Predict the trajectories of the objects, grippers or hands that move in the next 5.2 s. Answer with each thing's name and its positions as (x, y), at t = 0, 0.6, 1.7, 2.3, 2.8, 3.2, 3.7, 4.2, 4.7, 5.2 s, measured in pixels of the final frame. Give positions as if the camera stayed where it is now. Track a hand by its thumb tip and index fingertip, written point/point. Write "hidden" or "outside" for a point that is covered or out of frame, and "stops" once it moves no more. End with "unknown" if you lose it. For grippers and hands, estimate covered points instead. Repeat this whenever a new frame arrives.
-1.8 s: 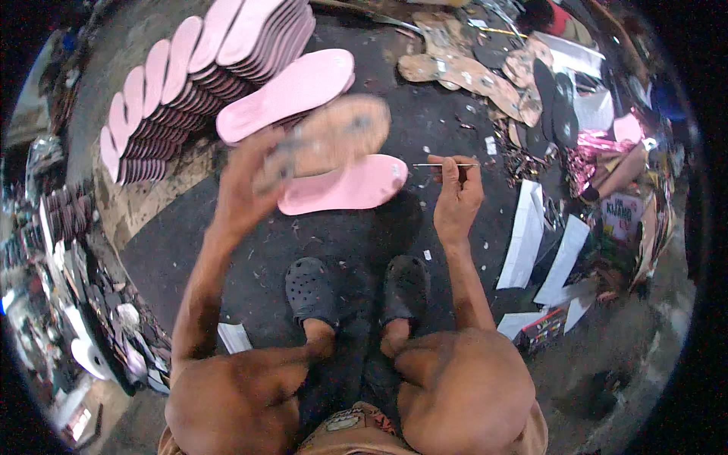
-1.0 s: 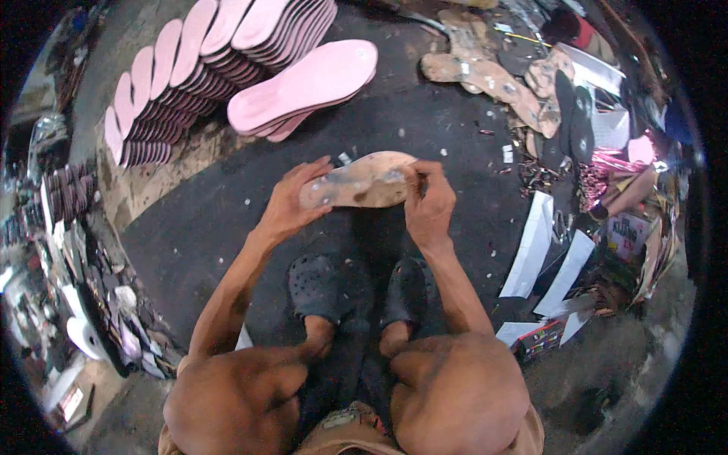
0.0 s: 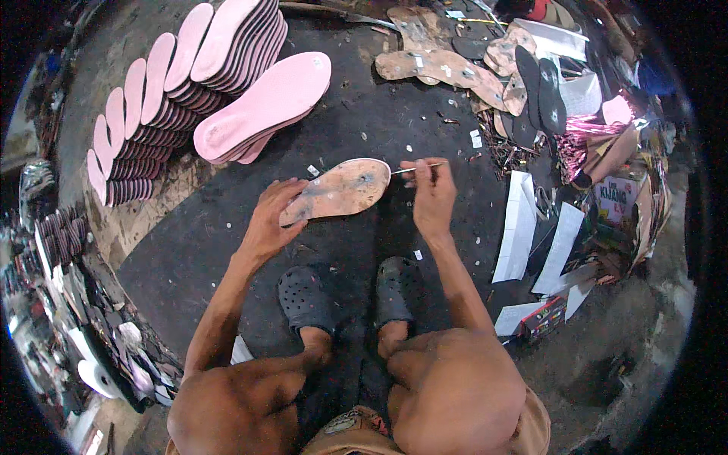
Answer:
tan sole-shaped template: (337, 192) (338, 192) (430, 203) (437, 208) stops
thin metal marking tool: (416, 168) hidden hidden (428, 142) stops
stack of pink insoles: (263, 108) (263, 108) (263, 108) (313, 160) (316, 167) (323, 192) (336, 221) (125, 241) (112, 238) (106, 251)
left hand: (303, 223)/(305, 183) (315, 217)/(308, 170) (181, 158)/(180, 150) (278, 163)/(286, 150) (320, 218)/(268, 163) (323, 217)/(276, 187) (303, 226)/(301, 175) (112, 250)/(126, 226) (96, 243)/(110, 240) (267, 127)/(260, 115)
right hand: (421, 161)/(417, 164) (376, 175)/(382, 173) (450, 145)/(478, 124) (360, 133)/(346, 144) (345, 197)/(362, 146) (352, 194)/(363, 171) (354, 225)/(357, 161) (351, 192)/(356, 169) (444, 200)/(450, 194) (283, 15)/(331, 7)

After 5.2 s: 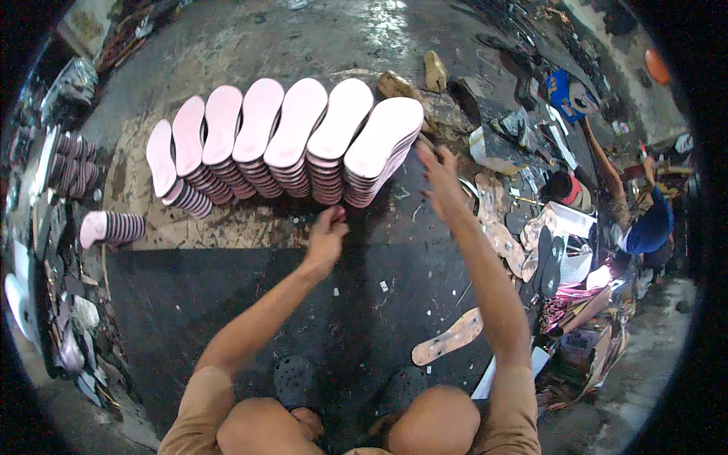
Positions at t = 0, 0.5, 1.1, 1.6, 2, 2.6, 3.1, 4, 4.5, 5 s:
tan sole-shaped template: (450, 338) (450, 338) (450, 338) (443, 331) (429, 364) (385, 326) (378, 319) (381, 320) (369, 281) (374, 318)
thin metal marking tool: (467, 288) (467, 288) (467, 288) hidden hidden hidden hidden hidden (460, 298) (447, 308)
stack of pink insoles: (382, 148) (413, 191) (385, 296) (347, 306) (355, 317) (378, 313) stops
left hand: (343, 223)/(336, 206) (362, 201)/(373, 205) (377, 318)/(359, 254) (349, 311)/(352, 271) (363, 313)/(356, 258) (351, 348)/(354, 314) (336, 349)/(343, 326) (338, 346)/(332, 307) (322, 308)/(316, 268) (333, 343)/(338, 310)
right hand: (419, 147)/(439, 148) (424, 170)/(401, 181) (434, 304)/(434, 299) (477, 321)/(486, 304) (492, 353)/(487, 349) (440, 315)/(439, 305) (436, 309)/(438, 301) (348, 311)/(353, 304) (461, 296)/(460, 293) (444, 301)/(440, 301)

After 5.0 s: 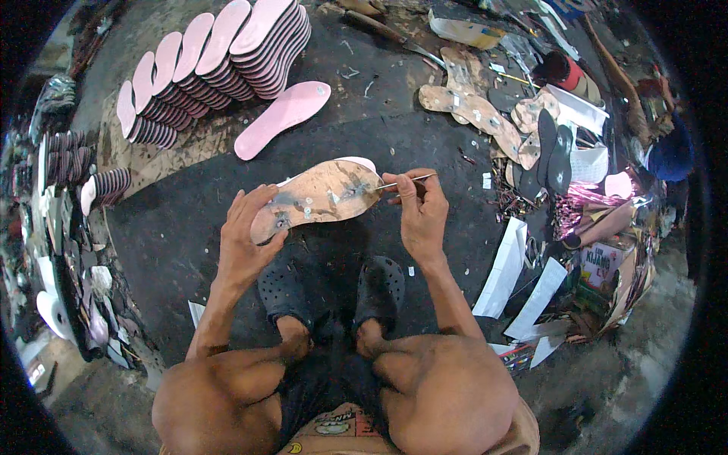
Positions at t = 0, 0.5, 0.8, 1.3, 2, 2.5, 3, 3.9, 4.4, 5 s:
tan sole-shaped template: (316, 197) (315, 197) (329, 191) (294, 138) (322, 195) (325, 191) (303, 163) (314, 198) (292, 151) (324, 195)
thin metal marking tool: (406, 181) (378, 184) (383, 179) (393, 170) (400, 179) (412, 175) (425, 171) (342, 175) (339, 185) (402, 183)
left hand: (281, 232)/(275, 190) (285, 233)/(274, 182) (289, 231)/(272, 171) (267, 186)/(249, 139) (291, 229)/(281, 182) (286, 229)/(276, 177) (272, 203)/(257, 160) (286, 227)/(278, 177) (264, 187)/(246, 148) (292, 224)/(286, 183)
right hand: (404, 175)/(403, 178) (374, 183)/(380, 179) (290, 185)/(298, 179) (392, 169)/(394, 169) (391, 177)/(395, 178) (290, 198)/(296, 193) (430, 165)/(425, 168) (327, 175)/(335, 168) (333, 184)/(339, 183) (398, 178)/(398, 182)

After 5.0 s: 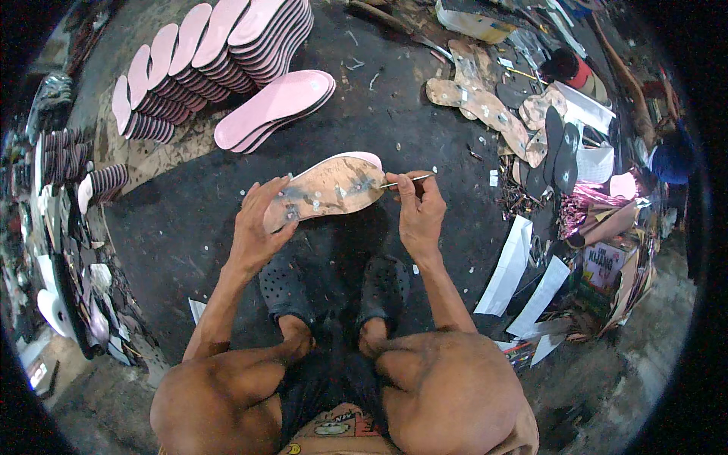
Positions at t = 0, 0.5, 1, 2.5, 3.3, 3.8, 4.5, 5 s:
tan sole-shaped template: (325, 192) (318, 192) (305, 149) (322, 197) (320, 194) (294, 142) (325, 189) (338, 186)
thin metal marking tool: (406, 181) (378, 186) (343, 192) (394, 168) (369, 180) (349, 189) (392, 159) (382, 165)
left hand: (292, 222)/(286, 180) (293, 226)/(279, 175) (275, 191)/(268, 153) (291, 236)/(297, 206) (295, 227)/(289, 188) (265, 181)/(252, 143) (295, 227)/(293, 181) (295, 223)/(287, 174)
right hand: (402, 175)/(402, 179) (321, 178)/(329, 174) (331, 193)/(335, 188) (397, 158)/(395, 161) (326, 172)/(331, 169) (339, 187)/(342, 186) (388, 155)/(393, 158) (302, 179)/(308, 174)

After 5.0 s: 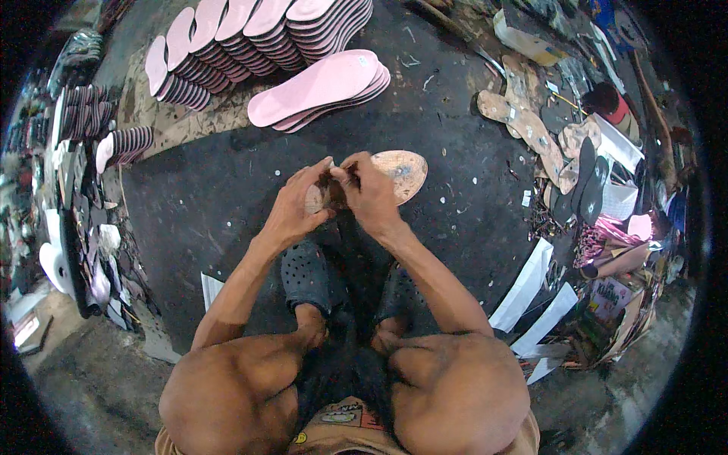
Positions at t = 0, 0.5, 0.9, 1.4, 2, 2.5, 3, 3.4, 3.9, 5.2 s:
tan sole-shaped template: (375, 181) (321, 93) (356, 185) (360, 184) (370, 182) (353, 178) (358, 184) (379, 179) (323, 89) (367, 182)
thin metal marking tool: (425, 167) (414, 172) (434, 167) (428, 164) (444, 167) (457, 169) (428, 166) (430, 165) (434, 165) hidden
left hand: (326, 213)/(325, 161) (288, 136)/(284, 98) (322, 215)/(329, 173) (327, 213)/(331, 168) (325, 214)/(332, 165) (316, 203)/(320, 159) (325, 212)/(331, 168) (329, 209)/(330, 161) (287, 134)/(289, 87) (326, 208)/(335, 165)
right hand: (343, 169)/(349, 164) (405, 169)/(406, 167) (438, 162)/(436, 165) (418, 161)/(424, 162) (341, 196)/(348, 190) (457, 161)/(452, 165) (418, 164)/(422, 165) (338, 170)/(343, 166) (425, 160)/(423, 160) (339, 183)/(345, 179)

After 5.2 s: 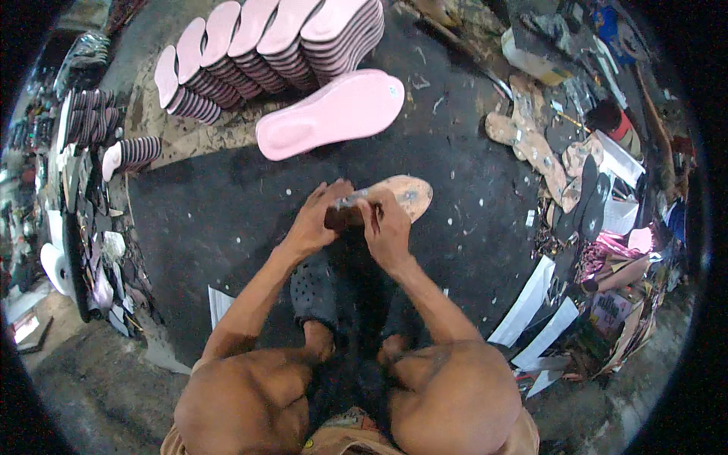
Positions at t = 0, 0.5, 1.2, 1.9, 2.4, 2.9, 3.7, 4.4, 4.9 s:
tan sole-shaped template: (381, 200) (400, 176) (469, 230) stops
stack of pink insoles: (330, 114) (330, 114) (382, 152) (362, 194) (386, 240) (208, 245) (129, 175) (119, 180) (119, 180)
stack of pink insoles: (342, 34) (342, 34) (342, 34) (342, 34) (342, 34) (342, 34) (342, 34) (346, 25) (353, 133)
left hand: (341, 225)/(352, 184) (367, 211)/(370, 145) (339, 152)/(324, 115) (354, 220)/(319, 174) (367, 247)/(365, 199) (232, 227)/(238, 199) (119, 185)/(136, 171) (338, 102)/(332, 94) (327, 154)/(333, 138)
right hand: (356, 202)/(361, 199) (473, 169)/(473, 167) (387, 148)/(379, 146) (388, 214)/(416, 165) (430, 220)/(420, 194) (349, 225)/(356, 177) (443, 216)/(448, 205) (348, 15)/(397, 33) (395, 150)/(419, 126)

